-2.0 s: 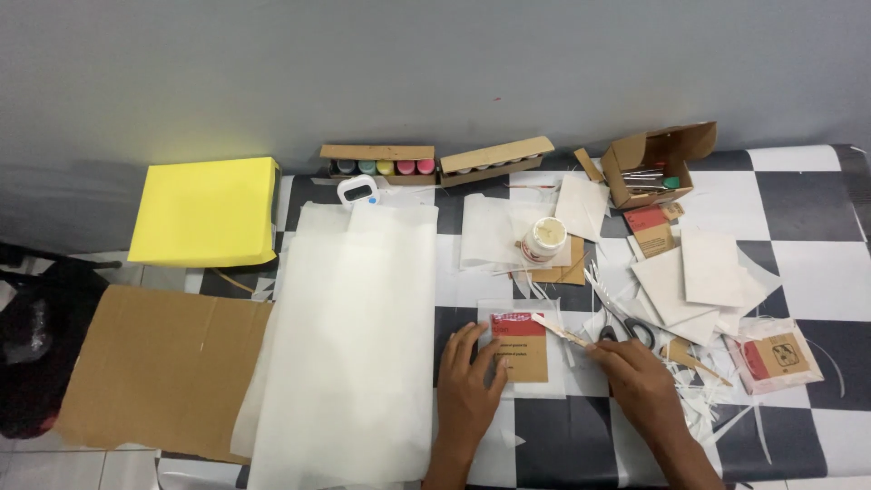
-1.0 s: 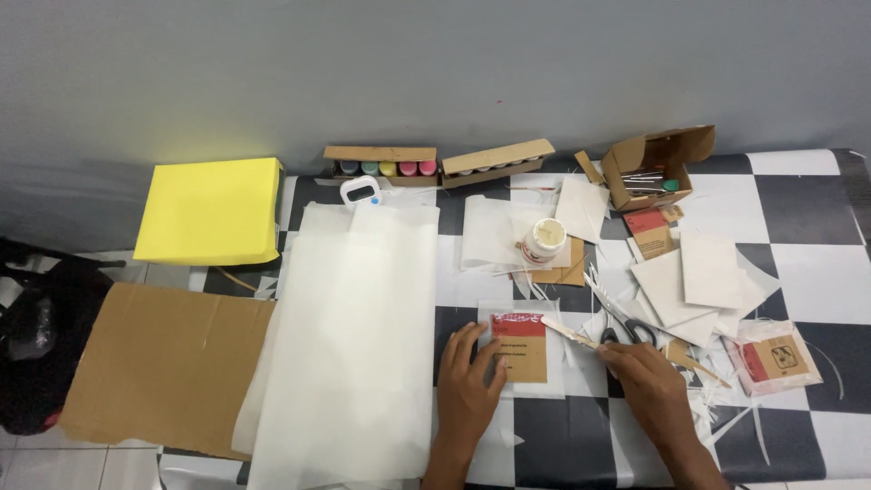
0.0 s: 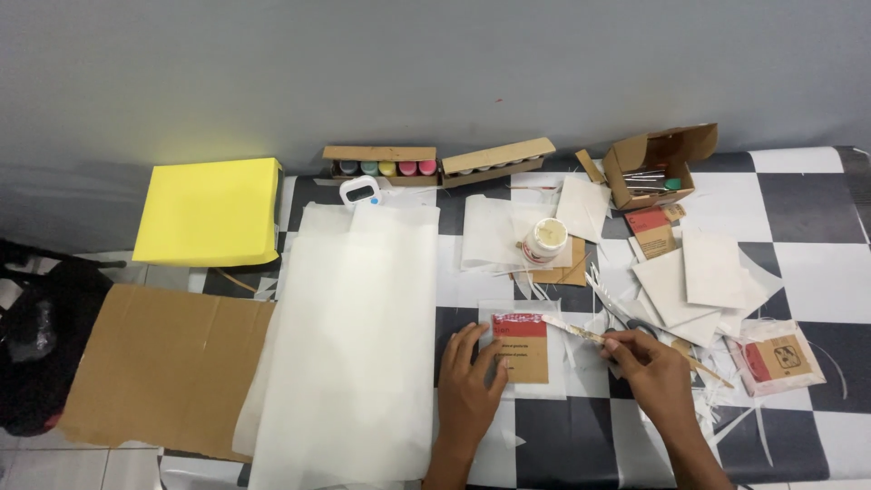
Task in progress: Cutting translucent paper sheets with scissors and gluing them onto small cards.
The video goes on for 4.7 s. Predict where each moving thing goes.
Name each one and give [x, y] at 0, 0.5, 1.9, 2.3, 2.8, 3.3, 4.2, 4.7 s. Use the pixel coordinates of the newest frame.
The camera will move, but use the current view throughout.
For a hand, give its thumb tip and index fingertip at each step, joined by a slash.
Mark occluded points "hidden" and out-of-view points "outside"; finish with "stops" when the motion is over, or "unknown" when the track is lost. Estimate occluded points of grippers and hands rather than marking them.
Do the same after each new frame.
wooden glue spreader stick: [576, 331] [563, 323] [561, 229] [559, 229] [579, 283] [543, 322] [551, 322] [558, 323]
right hand: [610, 341]/[603, 341] [595, 332]/[589, 335] [579, 240]/[572, 236] [575, 238]/[567, 234] [625, 291]/[618, 278] [569, 327]/[568, 326] [579, 331]/[577, 333] [589, 334]/[584, 337]

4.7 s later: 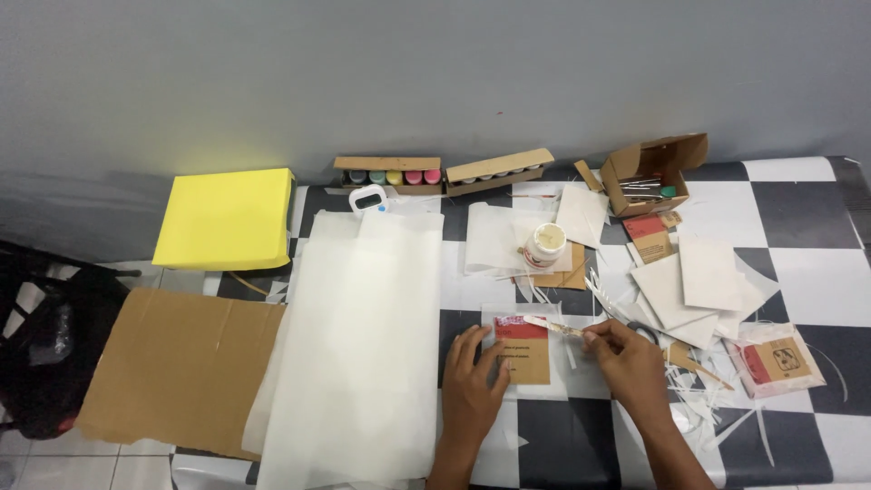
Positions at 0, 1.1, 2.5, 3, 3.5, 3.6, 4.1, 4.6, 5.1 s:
wooden glue spreader stick: [559, 328] [569, 332] [565, 236] stops
left hand: [504, 361]/[501, 340] [503, 360]/[499, 339] [506, 357]/[502, 340] [505, 358]/[502, 340] [505, 356]/[503, 339] [505, 356]/[503, 339] [505, 356]/[503, 339] [505, 356]/[504, 338] [511, 354]/[529, 319]
right hand: [589, 336]/[584, 339] [600, 338]/[595, 342] [539, 324]/[522, 301] [526, 320]/[519, 309] [529, 317]/[521, 308] [529, 316]/[522, 309] [528, 326]/[522, 317] [533, 334]/[521, 321] [523, 347]/[519, 324]

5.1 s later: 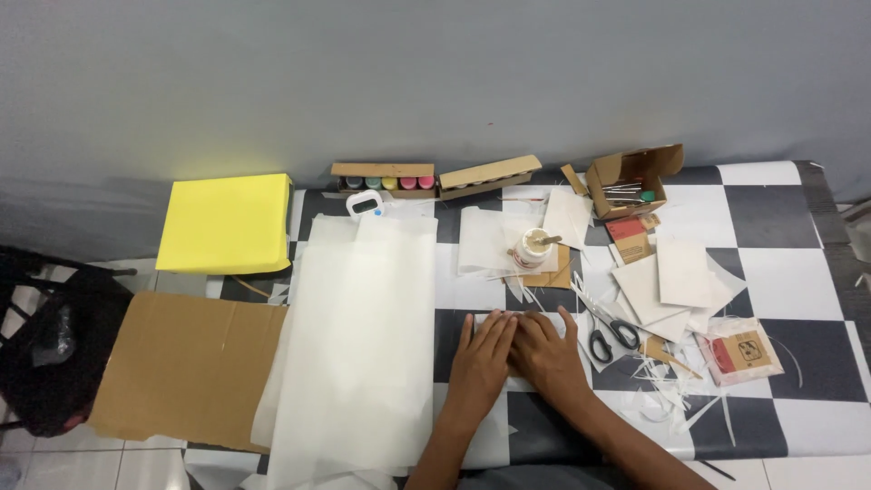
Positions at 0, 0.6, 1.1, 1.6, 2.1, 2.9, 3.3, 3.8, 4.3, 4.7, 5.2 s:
left hand: [499, 350]/[516, 318] [500, 358]/[514, 320] [498, 355]/[502, 310] [501, 358]/[502, 311] [489, 372]/[484, 358] [479, 350]/[477, 338] [479, 349]/[476, 333] [471, 333]/[481, 320] [473, 332]/[479, 328] stops
right hand: [510, 343]/[506, 322] [518, 343]/[536, 317] [517, 343]/[513, 315] [527, 348]/[540, 314] [529, 351]/[509, 333] [511, 339]/[496, 314] [506, 338]/[497, 328] [514, 347]/[491, 336] [512, 344]/[503, 333] [531, 340]/[522, 328] [607, 358]/[624, 327]

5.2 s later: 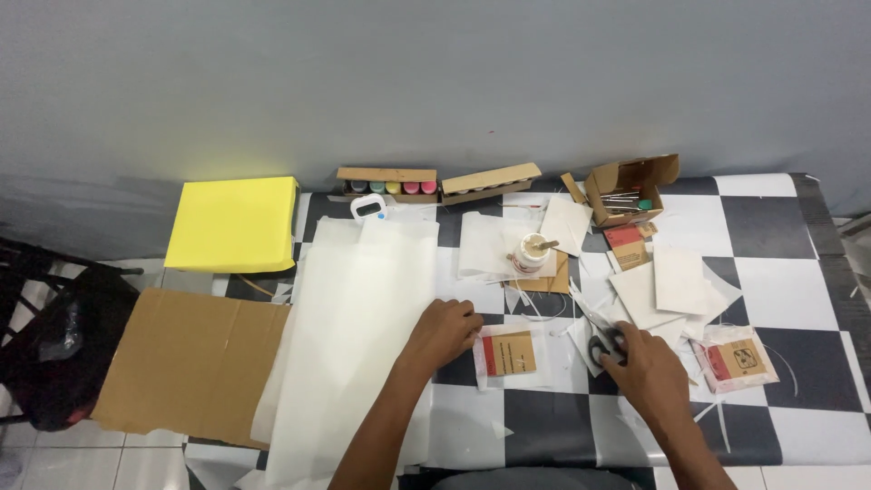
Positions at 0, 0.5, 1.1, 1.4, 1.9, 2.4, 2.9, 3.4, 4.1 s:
black-handled scissors: [602, 328] [576, 355] [507, 349] [502, 350] [500, 351] [499, 350] [593, 341] [604, 337] [604, 346]
small translucent paper offcut: hidden hidden hidden hidden hidden [471, 323] [447, 319] stops
left hand: [478, 333]/[475, 329] [476, 331]/[474, 328] [475, 331]/[474, 329] [474, 332]/[473, 328] [471, 329]/[471, 329] [466, 318]/[465, 319] [463, 353]/[467, 337] [481, 388]/[481, 366] [504, 372]/[505, 369]
right hand: [604, 358]/[621, 329] [594, 385]/[580, 349] [526, 375]/[510, 337] [517, 377]/[506, 339] [517, 376]/[506, 341] [528, 372]/[510, 345] [591, 365]/[599, 340] [597, 357]/[603, 331] [526, 348]/[515, 328]

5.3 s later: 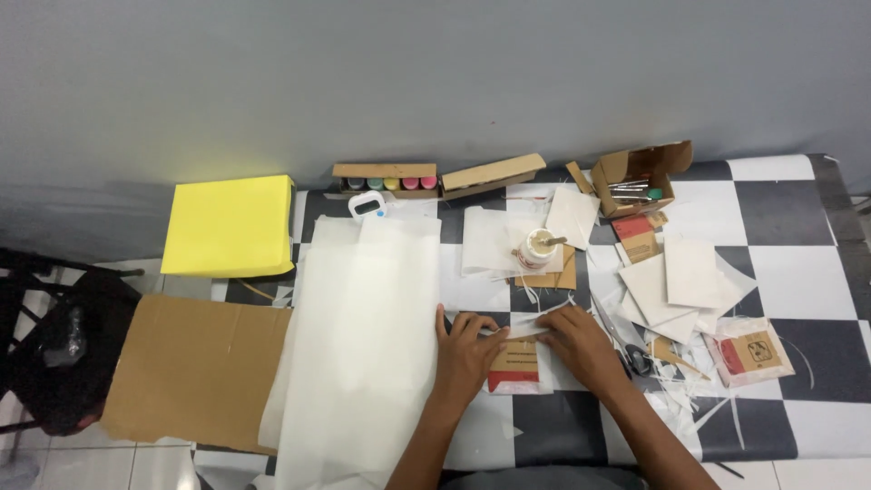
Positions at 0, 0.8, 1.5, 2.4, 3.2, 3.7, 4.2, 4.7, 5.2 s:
wooden glue spreader stick: [554, 241] [554, 241] [552, 240] [541, 235] [589, 305] [533, 332] [532, 328] [540, 326] [544, 328]
left hand: [503, 340]/[506, 330] [501, 338]/[498, 305] [508, 322]/[502, 302] [502, 319]/[499, 304] [503, 355]/[489, 302] [499, 359]/[485, 307] stops
right hand: [543, 334]/[538, 323] [611, 286]/[613, 262] [556, 249]/[559, 238] [547, 239]/[547, 229] [628, 313]/[625, 304] [560, 336]/[556, 331] [554, 329]/[550, 328] [566, 328]/[561, 325] [569, 331]/[565, 328]

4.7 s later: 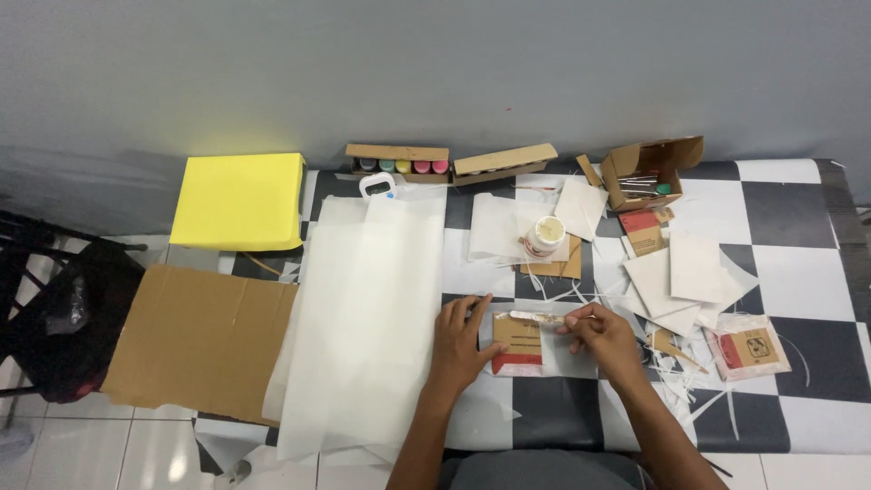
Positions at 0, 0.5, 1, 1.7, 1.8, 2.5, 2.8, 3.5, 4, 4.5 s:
wooden glue spreader stick: [542, 318] [545, 321] [529, 320] [546, 321] [542, 325] [540, 331] [565, 327] [550, 228] [557, 228] [570, 225]
right hand: [567, 321]/[563, 318] [570, 324]/[566, 321] [557, 322]/[552, 319] [570, 338]/[568, 329] [568, 345]/[566, 336] [575, 364]/[566, 343] [595, 350]/[589, 341] [559, 233]/[562, 233] [562, 230]/[567, 229] [592, 223]/[591, 222]

